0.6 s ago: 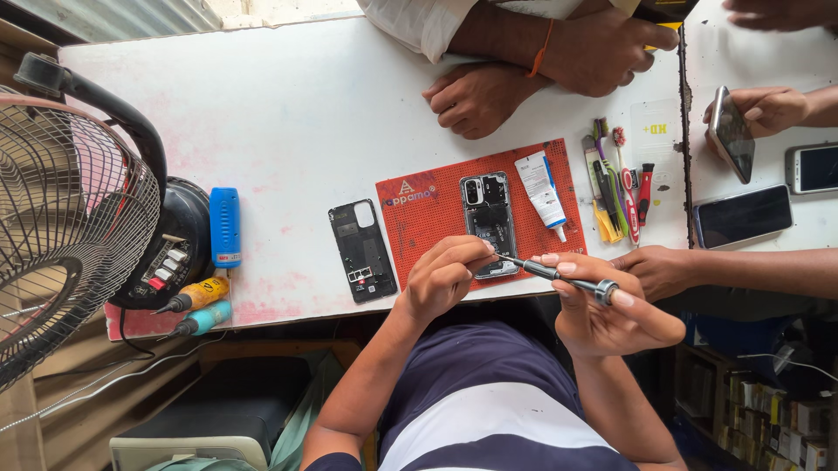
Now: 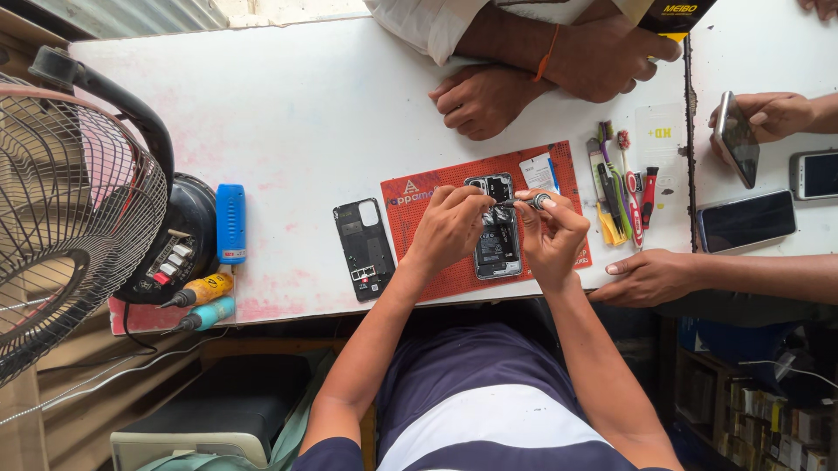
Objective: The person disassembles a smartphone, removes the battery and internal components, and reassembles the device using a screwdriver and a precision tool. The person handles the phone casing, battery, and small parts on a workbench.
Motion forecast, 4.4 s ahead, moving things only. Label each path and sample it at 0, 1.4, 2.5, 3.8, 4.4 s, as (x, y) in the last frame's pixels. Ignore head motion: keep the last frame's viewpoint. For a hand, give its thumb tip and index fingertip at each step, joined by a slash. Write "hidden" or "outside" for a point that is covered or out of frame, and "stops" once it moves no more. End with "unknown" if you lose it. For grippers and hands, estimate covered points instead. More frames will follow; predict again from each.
slim metal precision screwdriver: (526, 203) (519, 186) (512, 211) (544, 224) (522, 165)
left hand: (482, 214)/(489, 199) (334, 245)/(328, 242) (440, 239)/(430, 240) (489, 225)/(477, 222) (481, 174)/(491, 160)
right hand: (521, 201)/(549, 193) (516, 202)/(538, 193) (504, 203)/(526, 197) (547, 224)/(590, 218) (514, 153)/(541, 147)

